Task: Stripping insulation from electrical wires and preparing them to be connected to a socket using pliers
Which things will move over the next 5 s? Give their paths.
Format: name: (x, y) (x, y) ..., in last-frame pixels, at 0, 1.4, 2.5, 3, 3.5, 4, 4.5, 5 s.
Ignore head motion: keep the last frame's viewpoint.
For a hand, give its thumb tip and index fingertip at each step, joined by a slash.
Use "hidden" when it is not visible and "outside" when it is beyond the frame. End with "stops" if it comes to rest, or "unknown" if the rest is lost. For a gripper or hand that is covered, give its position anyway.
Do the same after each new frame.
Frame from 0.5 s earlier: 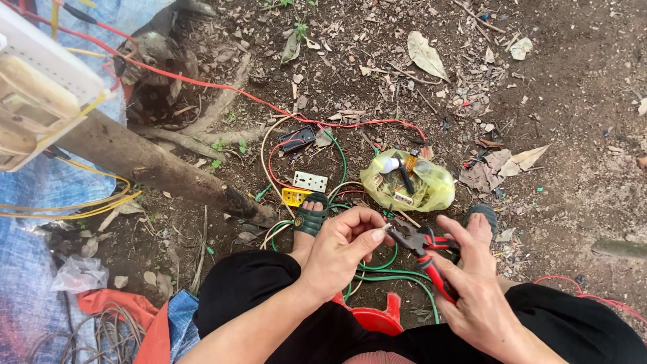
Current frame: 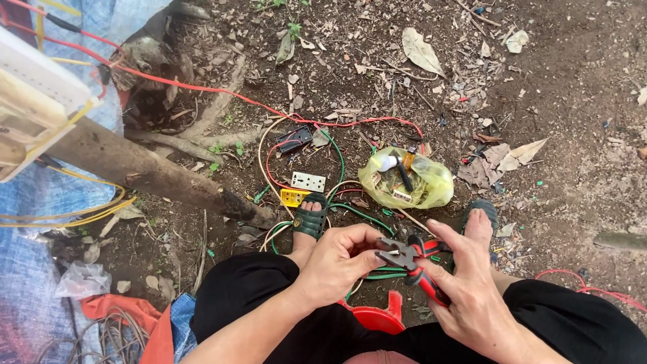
red-handled pliers: (416, 261) (412, 274) (417, 263) (419, 260) (413, 261) (416, 258) (417, 257) (415, 273)
green electrical cable: (377, 246) (384, 262) (381, 237) (382, 236) (376, 228) (377, 227) (378, 223) (372, 246)
left hand: (389, 254)/(389, 253) (383, 274)/(391, 272) (390, 251)/(397, 244) (391, 253)/(398, 263) (388, 240)/(387, 251) (389, 237)/(381, 255) (387, 243)/(393, 241) (384, 266)/(390, 266)
right hand: (423, 281)/(414, 261) (434, 282)/(413, 264) (425, 284)/(418, 265) (428, 284)/(412, 260) (416, 324)/(394, 267) (419, 308)/(392, 278) (416, 286)/(404, 254) (424, 281)/(415, 257)

